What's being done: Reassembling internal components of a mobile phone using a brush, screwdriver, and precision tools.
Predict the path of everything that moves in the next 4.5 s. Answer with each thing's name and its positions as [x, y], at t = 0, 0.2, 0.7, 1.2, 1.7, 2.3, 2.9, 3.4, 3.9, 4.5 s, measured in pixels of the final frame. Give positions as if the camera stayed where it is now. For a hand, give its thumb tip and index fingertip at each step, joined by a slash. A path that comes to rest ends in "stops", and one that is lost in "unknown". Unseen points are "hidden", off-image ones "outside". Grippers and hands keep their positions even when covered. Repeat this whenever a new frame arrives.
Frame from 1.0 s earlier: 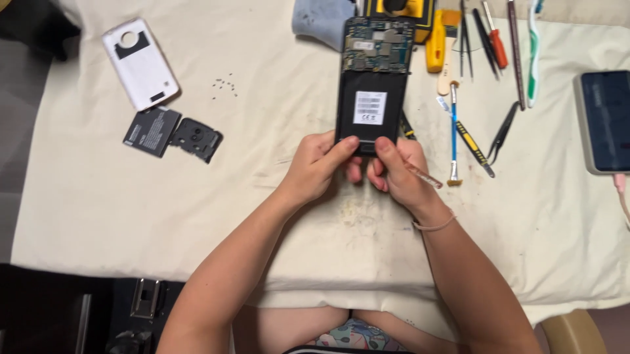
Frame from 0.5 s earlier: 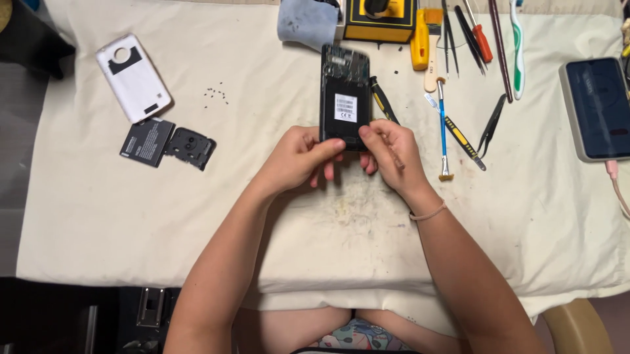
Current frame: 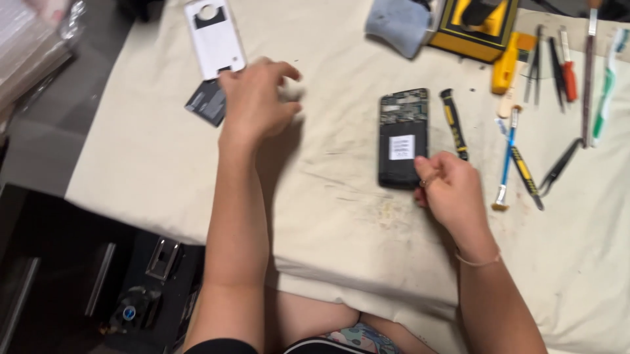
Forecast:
black plastic inner phone cover: [258, 114] [258, 114] [290, 109] [414, 136] [381, 125] [379, 127] [390, 135] [395, 142] [400, 147] [407, 151]
small brush with clear pink handle: [427, 182] [421, 178] [476, 185] [443, 171] [428, 159] [447, 174] [447, 179] [449, 178] [441, 179] [441, 182]
left hand: [295, 107]/[299, 83] [274, 137]/[256, 106] [298, 120]/[285, 108] [394, 115]/[421, 107] [339, 79]/[415, 99] [362, 99]/[415, 105] [376, 108]/[424, 116] [384, 116]/[429, 125] [390, 125]/[433, 130] [405, 124]/[441, 139]
right hand: [418, 158]/[427, 182] [417, 165]/[431, 192] [473, 147]/[462, 122] [415, 152]/[424, 142] [438, 185]/[445, 123] [432, 164]/[426, 157] [433, 164]/[424, 155] [435, 164]/[424, 157] [429, 164]/[418, 158] [429, 171]/[416, 163]

